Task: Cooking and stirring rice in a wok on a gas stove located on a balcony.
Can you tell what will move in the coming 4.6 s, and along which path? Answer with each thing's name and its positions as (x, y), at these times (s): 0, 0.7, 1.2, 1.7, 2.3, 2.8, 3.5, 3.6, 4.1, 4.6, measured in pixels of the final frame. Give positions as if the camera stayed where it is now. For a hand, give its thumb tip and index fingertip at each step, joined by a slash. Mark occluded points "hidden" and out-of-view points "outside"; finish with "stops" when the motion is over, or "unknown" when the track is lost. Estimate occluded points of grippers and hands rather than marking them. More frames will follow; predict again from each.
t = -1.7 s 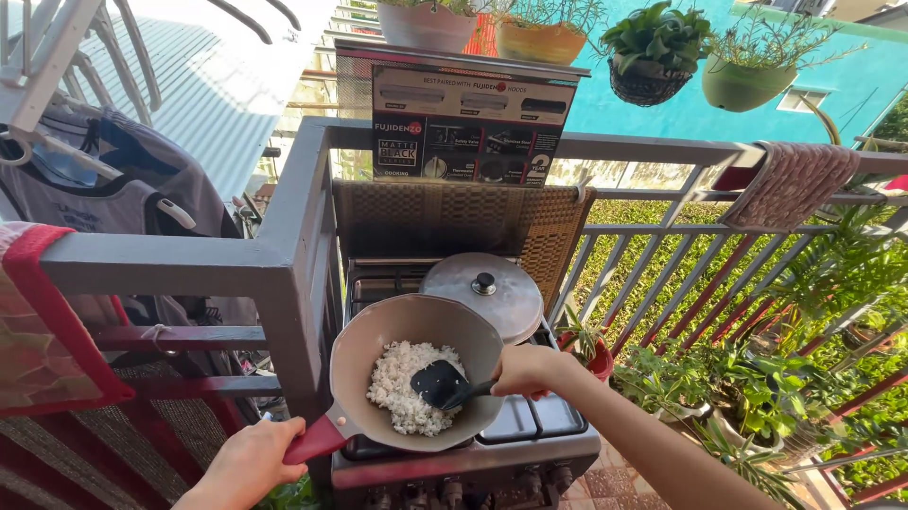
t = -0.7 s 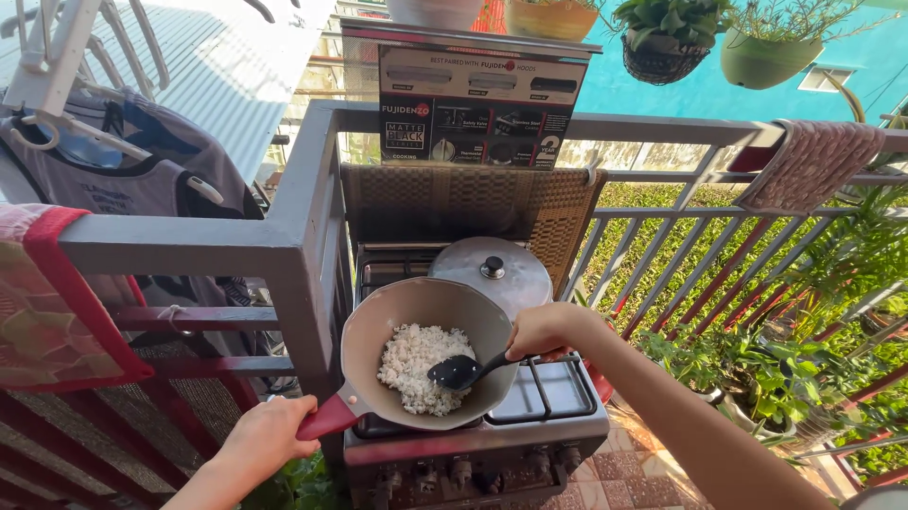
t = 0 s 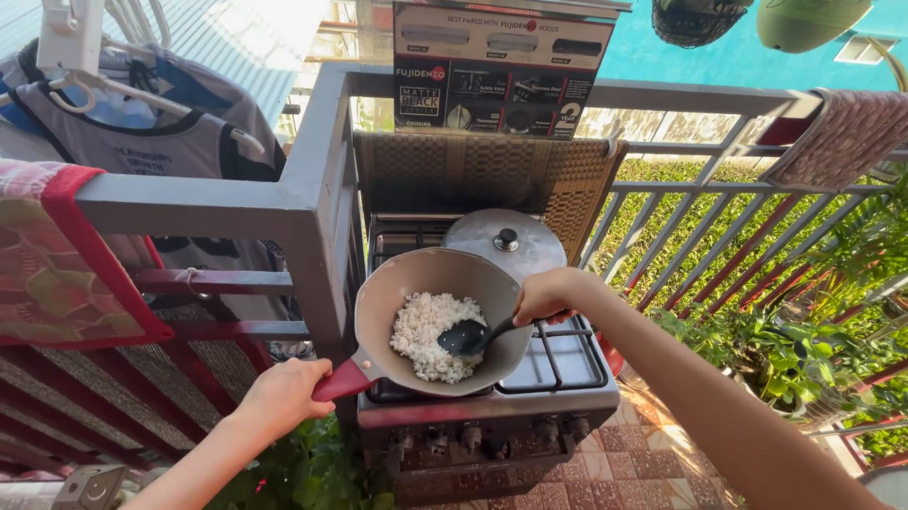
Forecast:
black spatula: (485, 336) (489, 310) (502, 316) (499, 347) (499, 328) (469, 306) (439, 305) (443, 313) (469, 314) (470, 327)
right hand: (518, 324)/(519, 326) (529, 311)/(518, 296) (541, 313)/(529, 296) (537, 336)/(531, 328) (540, 344)/(531, 320) (535, 333)/(517, 318) (489, 320)/(481, 316) (496, 332)/(487, 327) (544, 324)/(507, 314) (542, 328)/(502, 326)

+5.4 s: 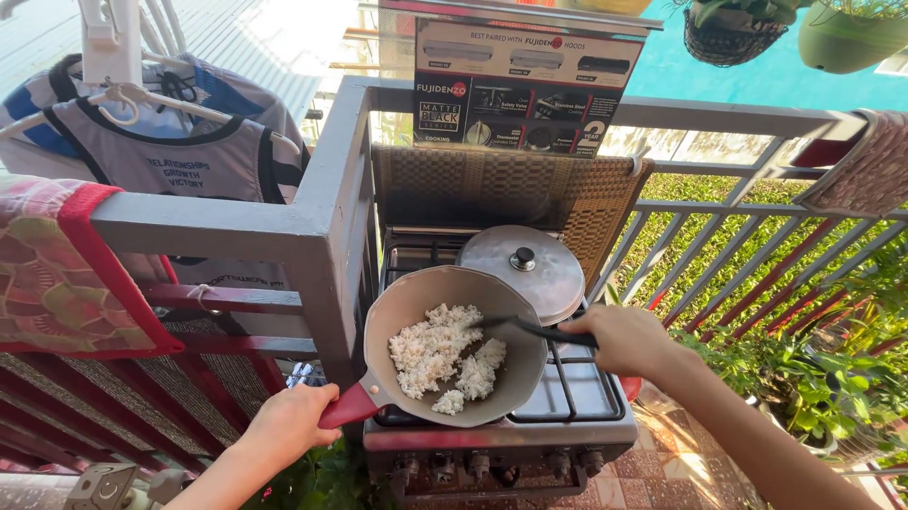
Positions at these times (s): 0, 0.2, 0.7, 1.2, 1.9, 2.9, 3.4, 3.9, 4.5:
black spatula: (528, 327) (511, 305) (538, 312) (528, 350) (515, 359) (473, 374) (473, 344) (501, 359) (512, 370)
right hand: (600, 351)/(562, 331) (578, 337)/(543, 321) (581, 325)/(570, 312) (573, 336)/(557, 338) (553, 365)/(532, 354) (527, 413)/(505, 385) (525, 354)/(500, 338) (559, 353)/(532, 343) (555, 356)/(535, 355)

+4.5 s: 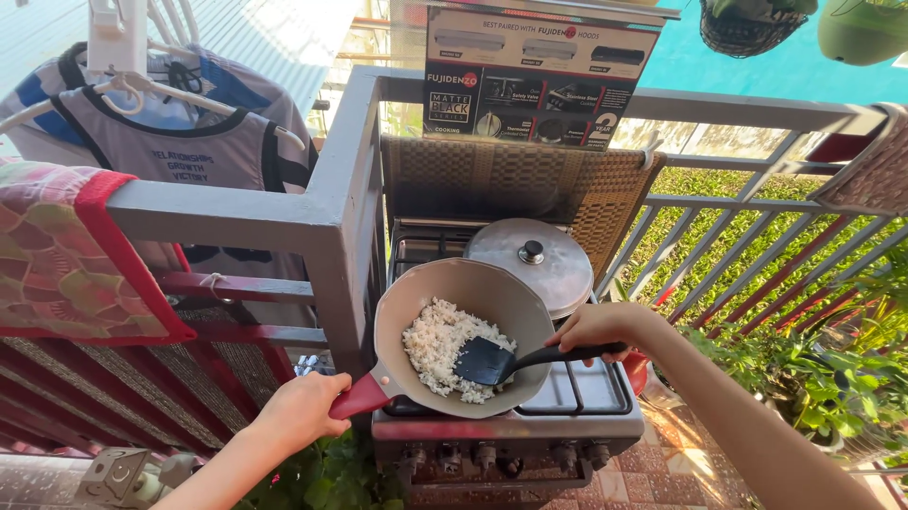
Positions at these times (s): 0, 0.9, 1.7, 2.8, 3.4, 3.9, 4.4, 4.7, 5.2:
black spatula: (522, 361) (488, 339) (470, 345) (541, 347) (556, 332) (506, 338) (509, 335) (498, 360) (511, 343)
right hand: (566, 349)/(545, 347) (522, 347)/(504, 333) (510, 346)/(491, 333) (562, 338)/(548, 335) (580, 319)/(563, 318) (533, 350)/(515, 333) (588, 365)/(558, 340) (571, 383)/(545, 356) (583, 366)/(556, 336)

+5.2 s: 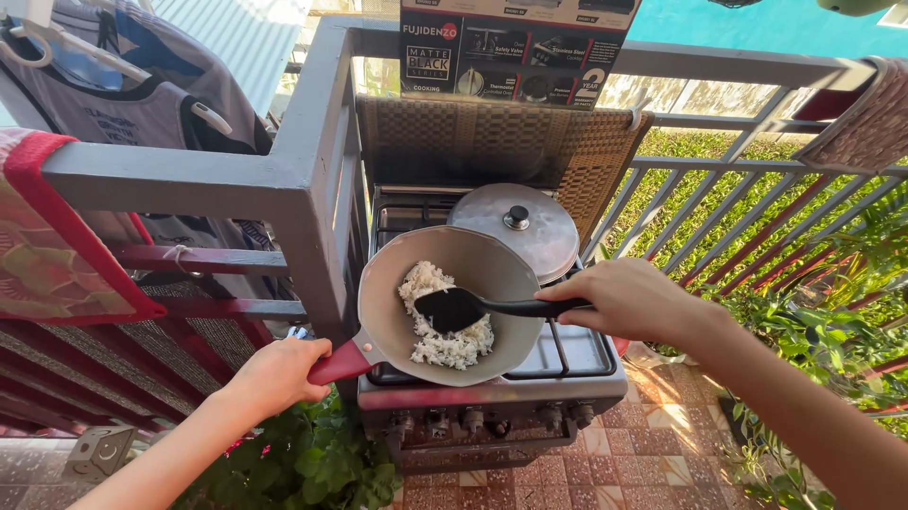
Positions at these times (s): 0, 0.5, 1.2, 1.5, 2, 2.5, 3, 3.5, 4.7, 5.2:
black spatula: (490, 306) (520, 294) (489, 327) (488, 328) (498, 325) stops
left hand: (328, 393)/(322, 358) (328, 385)/(321, 352) (338, 376)/(325, 341) (342, 374)/(343, 322) (399, 383)/(410, 293) (520, 369)/(550, 295) (676, 397)/(720, 334) (814, 444)/(869, 385) outside outside
right hand: (562, 326)/(535, 297) (576, 317)/(563, 296) (534, 354)/(541, 343) (531, 340)/(544, 311) (496, 341)/(493, 264) (607, 346)/(623, 269) (787, 427)/(819, 350) outside outside outside

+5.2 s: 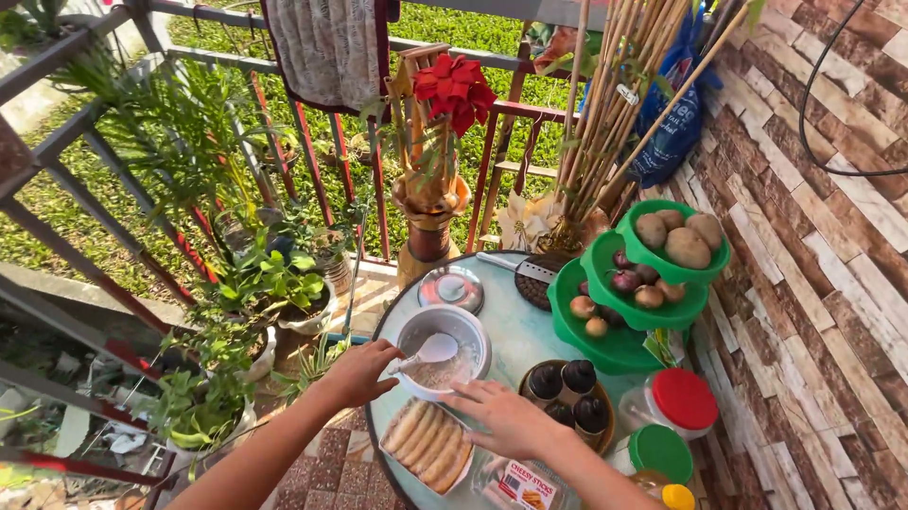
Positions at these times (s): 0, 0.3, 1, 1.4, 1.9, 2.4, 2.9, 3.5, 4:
silver rice cooker pot: (441, 353) (441, 353) (449, 344) (449, 343) (438, 341) (368, 361) outside hidden hidden
white rice paddle: (428, 351) (428, 351) (428, 351) (437, 343) (428, 340) (356, 357) outside outside hidden
left hand: (395, 383)/(401, 356) (405, 356)/(387, 323) (407, 354)/(399, 340) (409, 355)/(399, 341) (396, 346)/(383, 339) (338, 383)/(312, 363) outside outside unknown
right hand: (468, 442)/(443, 397) (463, 436)/(444, 392) (469, 397)/(454, 361) (485, 360)/(502, 328) (481, 353)/(496, 315) (426, 353)/(435, 304) (326, 459)/(303, 396) outside unknown

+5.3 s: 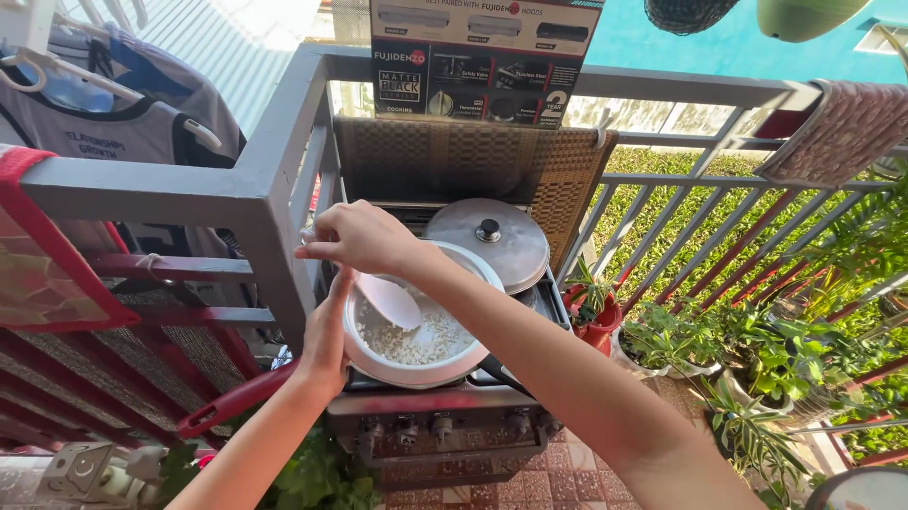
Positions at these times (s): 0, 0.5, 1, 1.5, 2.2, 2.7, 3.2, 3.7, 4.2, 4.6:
black spatula: (499, 373) (499, 373) (499, 373) (467, 319) (496, 283) (479, 299) (474, 314) (489, 321) (499, 319) (519, 312)
silver rice cooker pot: (421, 320) (394, 332) (302, 334) (291, 333) (284, 363) (283, 379) (289, 384) (309, 384) (361, 363) (385, 352)
white rice paddle: (377, 293) (347, 323) (253, 340) (241, 336) (232, 365) (232, 377) (234, 377) (258, 376) (310, 351) (339, 338)
left hand: (342, 273)/(362, 278) (329, 291)/(340, 303) (228, 315)/(241, 320) (218, 311)/(230, 315) (209, 340)/(220, 342) (206, 350)/(222, 356) (211, 347)/(222, 357) (240, 347)/(250, 356) (299, 323)/(307, 332) (331, 312)/(337, 320)
right hand: (293, 257)/(334, 254) (271, 280)/(301, 277) (487, 331)/(513, 301) (489, 344)/(506, 318) (522, 271)/(518, 266) (523, 311)/(531, 298) (512, 337)/(534, 329) (527, 351)/(560, 360) (544, 343)/(562, 367) (560, 340)/(572, 367)

